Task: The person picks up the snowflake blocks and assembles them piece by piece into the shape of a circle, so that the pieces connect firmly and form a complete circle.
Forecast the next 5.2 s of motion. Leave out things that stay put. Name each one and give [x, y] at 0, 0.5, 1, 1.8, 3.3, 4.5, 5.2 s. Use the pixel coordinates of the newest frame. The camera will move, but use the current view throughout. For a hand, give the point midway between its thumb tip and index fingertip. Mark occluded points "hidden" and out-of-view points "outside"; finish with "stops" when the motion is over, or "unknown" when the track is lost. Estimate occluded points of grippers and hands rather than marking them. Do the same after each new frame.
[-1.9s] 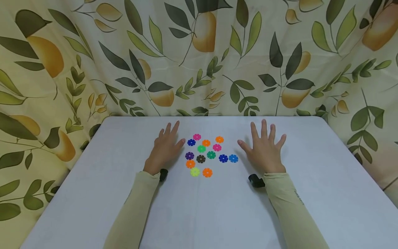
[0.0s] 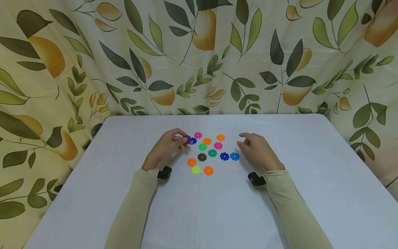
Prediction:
purple snowflake block: [187, 140] [188, 137] [189, 137] [197, 141] [211, 148] [206, 146] [200, 146]
light blue snowflake block: [234, 156] [234, 156] [239, 151] [234, 143] [218, 148] [213, 144] [206, 142]
left hand: [194, 140] [193, 136] [194, 137] [203, 140] [218, 150] [214, 141] [209, 141]
right hand: [245, 140] [240, 155] [247, 151] [243, 142] [226, 147] [222, 144] [218, 150]

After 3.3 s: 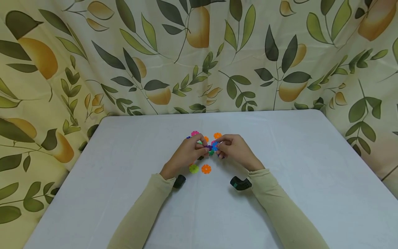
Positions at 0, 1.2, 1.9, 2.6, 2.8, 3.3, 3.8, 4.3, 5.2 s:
purple snowflake block: [208, 147] [203, 144] [197, 144] [193, 141] [194, 142] [195, 145] [198, 148] [199, 151] [199, 153]
light blue snowflake block: [215, 146] [210, 143] [202, 140] [198, 137] [198, 137] [200, 141] [202, 145] [204, 146] [204, 148]
orange snowflake block: [206, 169] [206, 169] [206, 169] [206, 169] [207, 168] [210, 156] [211, 146] stops
left hand: [215, 148] [210, 140] [206, 140] [201, 135] [203, 136] [205, 138] [208, 142] [209, 143] [210, 147]
right hand: [223, 145] [219, 143] [215, 148] [213, 169] [215, 168] [218, 157] [219, 148] stops

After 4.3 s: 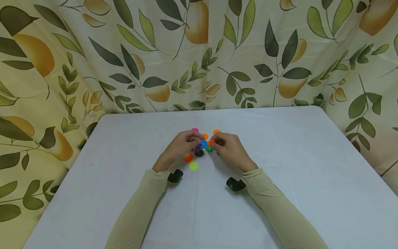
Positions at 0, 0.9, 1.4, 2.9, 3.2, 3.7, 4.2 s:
purple snowflake block: [198, 148] [198, 151] [197, 150] [188, 146] [189, 148] [192, 151] [193, 153]
light blue snowflake block: [203, 144] [203, 146] [203, 146] [192, 141] [192, 143] [196, 147] [197, 149]
orange snowflake block: [210, 143] [209, 143] [207, 141] [197, 135] [197, 138] [201, 141] [203, 143]
yellow snowflake block: [193, 166] [193, 166] [193, 166] [198, 161] [204, 155] [209, 143] [210, 141]
left hand: [209, 140] [210, 144] [209, 142] [202, 134] [204, 137] [208, 142] [211, 144]
right hand: [217, 144] [215, 145] [214, 144] [207, 160] [212, 152] [218, 141] [220, 139]

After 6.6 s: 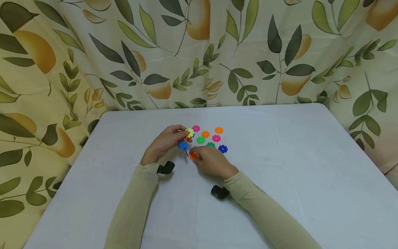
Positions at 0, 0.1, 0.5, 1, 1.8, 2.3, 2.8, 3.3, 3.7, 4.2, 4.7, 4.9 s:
purple snowflake block: [187, 153] [187, 153] [190, 156] [195, 161] [198, 164] [198, 165] [199, 166] [201, 164] [201, 165] [204, 168] stops
light blue snowflake block: [183, 145] [185, 146] [187, 149] [192, 154] [195, 157] [196, 157] [197, 159] [196, 158] [196, 159] [198, 163] stops
orange snowflake block: [187, 138] [187, 139] [191, 143] [195, 147] [198, 150] [199, 150] [200, 152] [196, 151] [196, 152] [197, 156] stops
yellow snowflake block: [190, 132] [190, 133] [195, 137] [200, 141] [203, 144] [204, 145] [204, 147] [199, 145] [199, 147] [199, 150] stops
orange snowflake block: [193, 156] [196, 156] [205, 153] [212, 142] [210, 141] [209, 143] [207, 143] [202, 140] [202, 141] [204, 143] stops
dark blue snowflake block: [223, 149] [223, 149] [223, 149] [223, 149] [223, 149] [223, 149] [223, 149] [223, 149] [222, 149] [224, 148] [220, 142] [217, 141]
left hand: [196, 133] [197, 134] [200, 138] [205, 143] [209, 145] [210, 146] [211, 147] [207, 140] [209, 140] [211, 143] stops
right hand: [199, 158] [201, 158] [210, 154] [221, 142] [219, 142] [218, 143] [216, 145] [220, 139] [226, 144] [230, 147] [227, 141] [224, 139]

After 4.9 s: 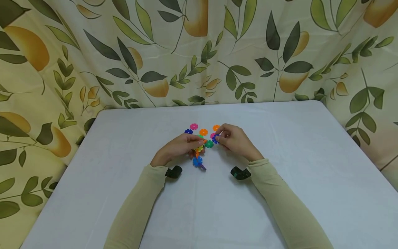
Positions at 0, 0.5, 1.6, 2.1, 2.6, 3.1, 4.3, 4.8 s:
purple snowflake block: [203, 167] [203, 169] [200, 172] [202, 173] [205, 175] [205, 175] [207, 177] [202, 180]
light blue snowflake block: [198, 162] [198, 163] [194, 166] [195, 169] [197, 172] [197, 172] [199, 174] [195, 176]
orange snowflake block: [197, 155] [198, 156] [194, 159] [193, 162] [194, 166] [194, 165] [195, 168] [192, 168]
yellow snowflake block: [200, 149] [201, 151] [195, 153] [191, 155] [191, 158] [192, 157] [193, 161] [190, 161]
orange snowflake block: [204, 142] [206, 144] [200, 147] [194, 148] [195, 151] [196, 150] [196, 153] [194, 154]
dark blue snowflake block: [216, 139] [212, 140] [206, 142] [199, 143] [200, 146] [201, 146] [201, 149] [199, 149]
left hand: [212, 143] [214, 144] [208, 147] [204, 148] stops
right hand: [223, 137] [219, 139] [217, 136] [214, 145] [221, 144] [218, 143] [212, 148] [209, 149]

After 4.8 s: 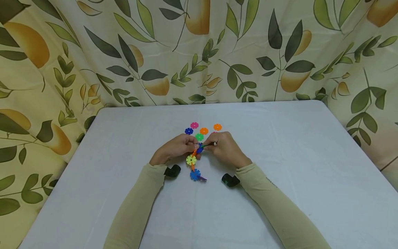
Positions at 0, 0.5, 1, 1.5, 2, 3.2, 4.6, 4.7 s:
purple snowflake block: [203, 179] [199, 175] [201, 174] [202, 176] [203, 177] [204, 178] [209, 175] [209, 174]
yellow snowflake block: [191, 160] [185, 159] [183, 162] [184, 163] [186, 163] [186, 165] [189, 168] [189, 167]
orange snowflake block: [195, 153] [187, 151] [184, 154] [185, 155] [187, 155] [187, 157] stops
dark blue snowflake block: [200, 148] [190, 146] [187, 148] [188, 150] [190, 150] [191, 152] [187, 153] [188, 153]
dark green snowflake block: [203, 145] [196, 142] [191, 143] [193, 145] [196, 145] [196, 147] [191, 148] [192, 147]
brown snowflake block: [200, 148] [200, 148] [199, 146] [208, 141] [204, 140] [200, 143] [195, 142] [195, 143]
left hand: [206, 148] [197, 144] [198, 143] [201, 145] stops
right hand: [210, 148] [206, 142] [207, 147] [217, 141] [213, 139] [210, 141] [223, 123] [222, 127]

